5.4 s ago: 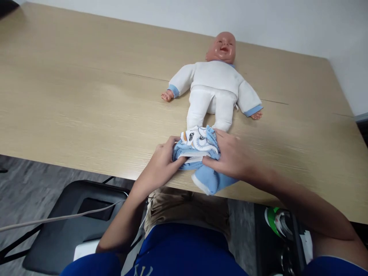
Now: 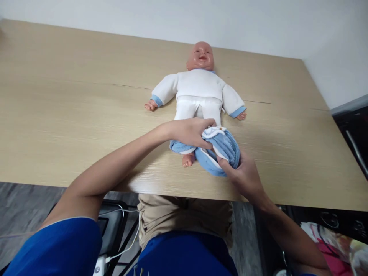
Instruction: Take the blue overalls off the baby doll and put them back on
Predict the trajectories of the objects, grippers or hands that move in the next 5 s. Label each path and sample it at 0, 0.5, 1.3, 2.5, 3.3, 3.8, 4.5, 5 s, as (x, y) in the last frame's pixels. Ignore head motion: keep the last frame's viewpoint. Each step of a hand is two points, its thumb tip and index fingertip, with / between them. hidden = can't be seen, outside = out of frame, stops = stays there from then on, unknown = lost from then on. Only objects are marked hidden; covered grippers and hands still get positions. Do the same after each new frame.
blue overalls: (217, 150) (217, 157) (216, 155) (213, 152) (218, 148) (218, 147) (212, 144) (207, 139)
left hand: (208, 148)/(213, 134) (205, 156)/(215, 134) (213, 152)/(223, 128) (207, 154)/(218, 133) (205, 158)/(209, 136) (210, 155)/(208, 145) (193, 148)/(190, 132) (185, 122)/(178, 126)
right hand: (215, 157)/(217, 154) (219, 165)/(221, 162) (220, 158)/(216, 151) (210, 155)/(208, 140) (215, 156)/(224, 149) (224, 158)/(227, 151) (231, 137)/(232, 137) (222, 121)/(222, 126)

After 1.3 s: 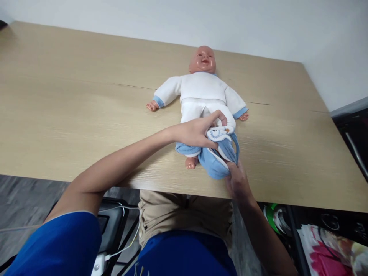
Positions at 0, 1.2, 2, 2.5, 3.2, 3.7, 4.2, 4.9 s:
blue overalls: (217, 153) (214, 151) (219, 147) (220, 146) (213, 142) (208, 138) (205, 138) (203, 126)
baby doll: (204, 100) (204, 100) (204, 101) (203, 100) (203, 102) (203, 103) (202, 106) (205, 111)
left hand: (215, 150)/(224, 128) (208, 152)/(219, 132) (206, 156)/(211, 135) (212, 153)/(209, 144) (195, 146)/(192, 131) (188, 121)/(180, 125) (187, 124)/(182, 123) (192, 97)/(187, 99)
right hand: (221, 157)/(217, 151) (211, 153)/(209, 140) (216, 155)/(224, 149) (225, 157)/(227, 150) (232, 136)/(232, 136) (223, 120)/(224, 125) (221, 122)/(218, 125) (220, 109)/(228, 109)

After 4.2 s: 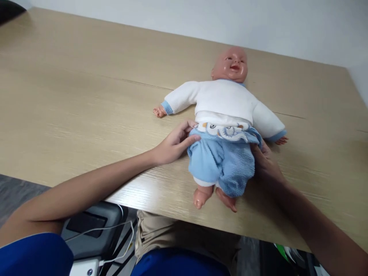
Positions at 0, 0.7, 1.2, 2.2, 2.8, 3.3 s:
blue overalls: (223, 156) (223, 142) (218, 143) (220, 139) (216, 142) (220, 139)
baby doll: (224, 117) (227, 124) (223, 124) (223, 126) stops
left hand: (204, 139)/(197, 135) (217, 109)/(206, 106) (210, 115)/(198, 116) (213, 97)/(202, 108) (206, 111)/(197, 112) unknown
right hand: (246, 139)/(238, 140) (247, 124)/(255, 123) (245, 123)/(248, 129) (244, 114)/(247, 116) (248, 126)/(243, 126) (257, 119)/(245, 121)

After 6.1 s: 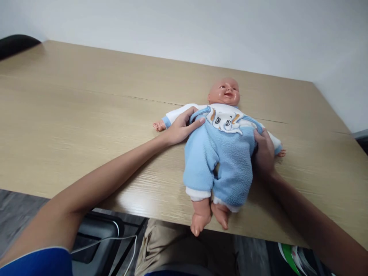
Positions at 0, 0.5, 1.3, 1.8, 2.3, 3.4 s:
blue overalls: (220, 153) (216, 150) (215, 147) stops
baby doll: (221, 141) (218, 138) (217, 135) (218, 136) (219, 138) (217, 134)
left hand: (209, 120)/(198, 122) (208, 116)/(203, 122) (194, 106)/(190, 110) (191, 108)/(189, 108) (190, 109)/(189, 111) (190, 101)/(185, 110)
right hand: (251, 130)/(252, 136) (241, 127)/(243, 134) (244, 124)/(245, 131) (191, 105)/(194, 101) (181, 100)/(180, 96) (203, 98)/(213, 111)

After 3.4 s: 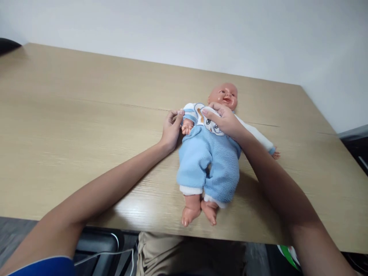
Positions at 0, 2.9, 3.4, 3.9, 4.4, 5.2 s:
left hand: (184, 109)/(179, 117) (205, 104)/(202, 107) (201, 107)/(194, 111) (189, 124)/(195, 114) (172, 138)/(174, 118) (240, 126)/(238, 123)
right hand: (197, 108)/(207, 118) (210, 103)/(213, 112) (213, 100)/(216, 108) (210, 111)/(219, 118) (221, 117)/(228, 118) (260, 149)/(266, 141)

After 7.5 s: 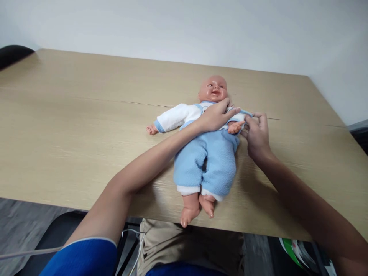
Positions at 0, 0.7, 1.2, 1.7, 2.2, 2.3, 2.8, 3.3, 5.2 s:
left hand: (242, 108)/(230, 112) (232, 109)/(232, 103) (225, 104)/(229, 99) (229, 110)/(232, 104) (231, 113)/(225, 112) (231, 113)/(225, 112) (231, 112)/(225, 111) (221, 110)/(221, 112) (239, 119)/(240, 111)

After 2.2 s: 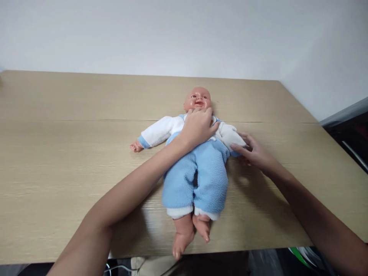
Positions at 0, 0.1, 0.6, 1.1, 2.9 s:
left hand: (216, 122)/(210, 120) (216, 121)/(210, 121) (215, 121)/(210, 120) (206, 119)/(206, 121) (224, 127)/(224, 119)
right hand: (228, 143)/(230, 135) (230, 145)/(231, 138) (243, 144)/(242, 137) (234, 144)/(234, 133) (231, 149)/(231, 131)

